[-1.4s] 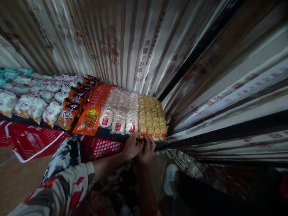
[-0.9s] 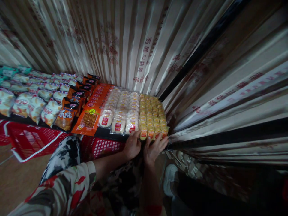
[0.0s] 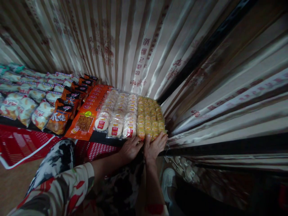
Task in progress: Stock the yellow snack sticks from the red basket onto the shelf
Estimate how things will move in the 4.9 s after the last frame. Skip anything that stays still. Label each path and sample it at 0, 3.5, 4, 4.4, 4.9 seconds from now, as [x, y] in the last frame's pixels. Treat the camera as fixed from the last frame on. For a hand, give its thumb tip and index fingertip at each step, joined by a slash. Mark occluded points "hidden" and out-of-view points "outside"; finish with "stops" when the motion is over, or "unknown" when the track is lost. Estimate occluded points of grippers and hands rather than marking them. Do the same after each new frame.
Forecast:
left hand: [142, 147]/[143, 145] [150, 152]/[158, 141] [143, 148]/[147, 139] [144, 125]/[143, 114] [145, 123]/[144, 114]
right hand: [149, 136]/[162, 133] [151, 136]/[162, 132] [152, 134]/[162, 131] [168, 124]/[172, 121] [166, 122]/[166, 119]

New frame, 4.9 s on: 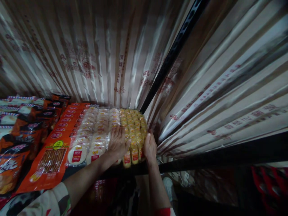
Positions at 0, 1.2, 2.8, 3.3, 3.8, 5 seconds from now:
right hand: [149, 134]/[149, 130] [150, 120]/[146, 122] unknown

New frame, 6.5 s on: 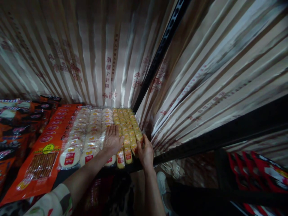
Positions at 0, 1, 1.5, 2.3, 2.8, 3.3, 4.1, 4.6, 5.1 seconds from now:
left hand: [122, 136]/[119, 127] [122, 136]/[118, 127] [122, 136]/[118, 127] [122, 136]/[119, 127] [123, 136]/[118, 127] [122, 135]/[119, 125] [126, 186]/[130, 179] [127, 185]/[130, 177] [131, 181]/[133, 169]
right hand: [139, 141]/[143, 134] [141, 134]/[142, 129] [142, 133]/[141, 128] [141, 126]/[138, 123] [139, 147]/[143, 137] [136, 158]/[141, 149] [135, 154]/[137, 152] [137, 158]/[137, 154] [136, 166]/[134, 159]

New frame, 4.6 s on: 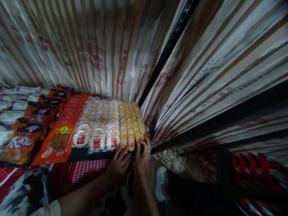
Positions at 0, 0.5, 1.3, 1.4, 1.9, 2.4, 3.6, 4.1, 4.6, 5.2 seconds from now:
left hand: [129, 166]/[132, 160] [133, 164]/[135, 155] [127, 165]/[132, 160] [124, 167]/[128, 161] [124, 164]/[127, 155] [123, 159]/[127, 154] [126, 151]/[132, 142] [130, 151]/[133, 142] [130, 152]/[133, 141] [127, 156]/[134, 148]
right hand: [140, 145]/[140, 142] [138, 152]/[136, 147] [134, 148]/[135, 143] [133, 147]/[135, 143] [130, 146]/[136, 142] [132, 147]/[137, 143] [138, 134]/[147, 127] [138, 132]/[144, 125] stops

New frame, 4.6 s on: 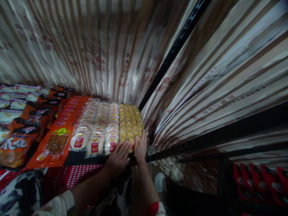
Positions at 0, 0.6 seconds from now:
left hand: [129, 158]/[132, 147] [126, 162]/[132, 154]

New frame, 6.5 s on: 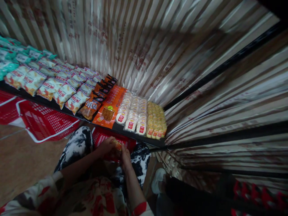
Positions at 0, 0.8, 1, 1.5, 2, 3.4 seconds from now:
yellow snack stick packet: [117, 146] [133, 138] [140, 140] [156, 141] [165, 140] [162, 138]
left hand: [114, 143]/[115, 143] [135, 138]/[136, 138] [142, 138]/[142, 139] [157, 141]/[157, 138] [159, 140]/[163, 137] [160, 139]/[162, 135]
right hand: [123, 143]/[117, 144] [135, 145]/[136, 139] [138, 145]/[143, 139] [156, 145]/[157, 142] [164, 142]/[169, 141] [162, 140]/[167, 137]

